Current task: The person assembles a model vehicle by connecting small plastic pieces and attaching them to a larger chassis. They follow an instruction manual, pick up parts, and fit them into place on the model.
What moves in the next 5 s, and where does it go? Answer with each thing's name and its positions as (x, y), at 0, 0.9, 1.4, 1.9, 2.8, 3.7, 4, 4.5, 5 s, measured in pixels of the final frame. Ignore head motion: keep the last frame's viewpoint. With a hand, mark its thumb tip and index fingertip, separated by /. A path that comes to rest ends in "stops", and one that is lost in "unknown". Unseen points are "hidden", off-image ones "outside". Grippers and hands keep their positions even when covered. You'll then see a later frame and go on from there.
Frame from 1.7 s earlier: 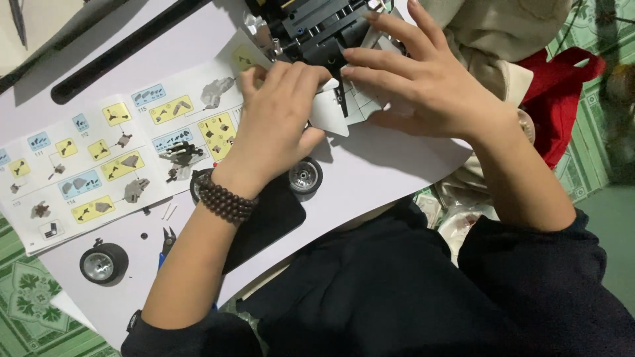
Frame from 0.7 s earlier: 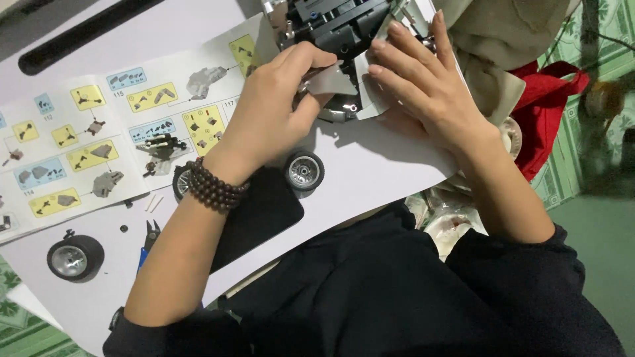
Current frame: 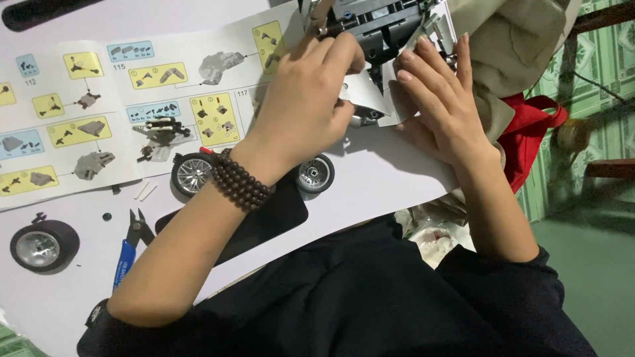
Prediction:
silver and black model car chassis: (382, 22) (381, 28) (383, 28) (382, 29) (398, 22) (416, 14) (416, 14) outside outside
curved silver body panel: (361, 93) (369, 83) (361, 90) (360, 85) (369, 74) (377, 88) (376, 83) (393, 61) (434, 52)
left hand: (341, 92)/(355, 66) (343, 82)/(347, 57) (341, 95)/(354, 63) (343, 92)/(358, 62) (366, 81)/(373, 62) (349, 101)/(396, 70) (359, 94)/(384, 55) (373, 63)/(409, 14) (408, 85)/(455, 6)
right hand: (390, 123)/(396, 72) (401, 122)/(406, 69) (393, 107)/(395, 71) (386, 113)/(398, 63) (457, 110)/(522, 24) (439, 74)/(433, 70) (444, 72)/(430, 63) (485, 68)/(474, 59) (499, 63)/(474, 53)

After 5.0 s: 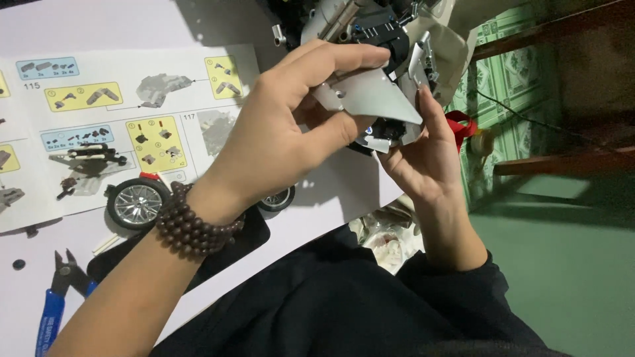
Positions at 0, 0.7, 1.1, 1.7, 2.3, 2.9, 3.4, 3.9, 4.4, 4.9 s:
silver and black model car chassis: (372, 28) (367, 14) (361, 21) (359, 16) (373, 27) (364, 36) (371, 21) (368, 4) (361, 12) (362, 21)
curved silver body panel: (371, 97) (374, 96) (398, 128) (400, 173) (394, 171) (418, 164) (403, 104) (404, 90) (398, 80) (395, 80)
left hand: (352, 126)/(384, 59) (347, 110)/(382, 49) (390, 155)/(414, 99) (391, 173)/(440, 152) (380, 161)/(448, 187) (399, 151)/(456, 139) (358, 122)/(420, 59) (400, 114)/(427, 40) (397, 108)/(392, 65) (392, 116)/(381, 84)
right hand: (426, 94)/(404, 86) (419, 114)/(397, 112) (417, 115)/(396, 116) (413, 122)/(389, 112) (421, 121)/(400, 116) (412, 136)/(399, 123) (415, 128)/(396, 122) (402, 128)/(391, 130) (398, 130)/(391, 137) (402, 132)/(377, 129)

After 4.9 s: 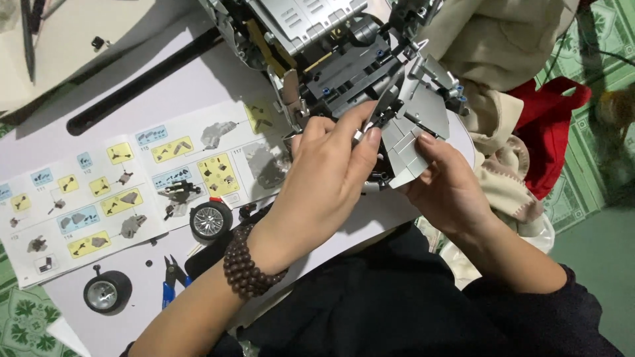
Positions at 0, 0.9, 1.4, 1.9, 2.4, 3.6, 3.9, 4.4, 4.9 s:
silver and black model car chassis: (337, 58) (333, 52) (344, 35) (351, 24) (347, 32) (324, 89) stops
curved silver body panel: (382, 104) (366, 147) (378, 121) (390, 102) (388, 131) (350, 186) (349, 185) (347, 189) (355, 191)
left hand: (378, 143)/(375, 107) (348, 175)/(353, 105) (373, 139)/(370, 86) (388, 117)/(376, 63) (374, 133)/(382, 86) (339, 167)/(348, 157) (336, 164)/(347, 154) (333, 165)/(350, 156) (343, 170)/(348, 155)
right hand: (426, 139)/(401, 140) (428, 132)/(419, 143) (452, 112)/(427, 116) (462, 97)/(448, 99) (452, 118)/(422, 115) (380, 200)/(384, 170) (389, 205)/(385, 172) (384, 203)/(382, 172) (383, 201)/(382, 170)

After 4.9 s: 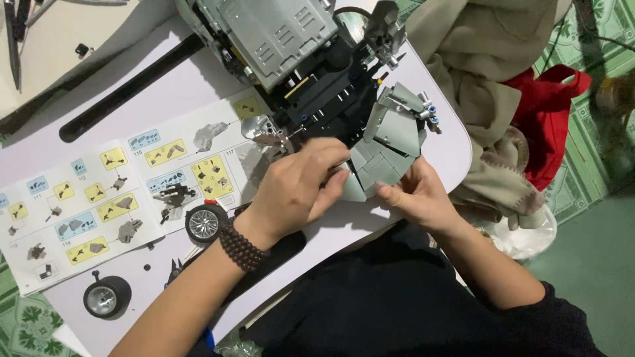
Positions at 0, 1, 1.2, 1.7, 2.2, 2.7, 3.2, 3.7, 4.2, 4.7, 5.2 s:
silver and black model car chassis: (313, 75) (311, 77) (316, 70) (322, 64) (329, 60) (339, 59) (338, 64) (341, 58) (331, 45) (328, 46) (319, 48)
curved silver body panel: (351, 184) (345, 182) (338, 179) (361, 155) (382, 145) (383, 146) (381, 151) (379, 147) (374, 140) (373, 141) (367, 134)
left hand: (338, 164)/(343, 148) (350, 190)/(347, 141) (342, 207)/(335, 150) (161, 217)/(128, 178) (153, 217)/(130, 176) (154, 212)/(130, 170) (143, 211)/(119, 171) (138, 205)/(114, 167) (117, 228)/(107, 196) (122, 232)/(112, 203) (109, 252)/(102, 242)
right hand: (382, 192)/(380, 159) (379, 192)/(379, 152) (391, 179)/(389, 166) (423, 163)/(409, 118) (428, 169)/(436, 101) (423, 163)/(400, 111) (412, 150)/(376, 118) (409, 156)/(379, 114) (414, 153)/(373, 103) (405, 152)/(374, 102) (294, 252)/(245, 259)

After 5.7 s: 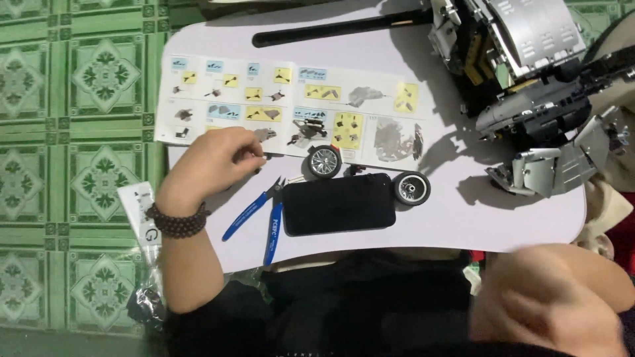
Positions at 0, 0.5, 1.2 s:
left hand: (257, 163)/(257, 158) (260, 168)/(259, 163) (269, 152)/(262, 153)
right hand: (526, 325)/(505, 312) (392, 170)/(395, 160) (384, 175)/(389, 165)

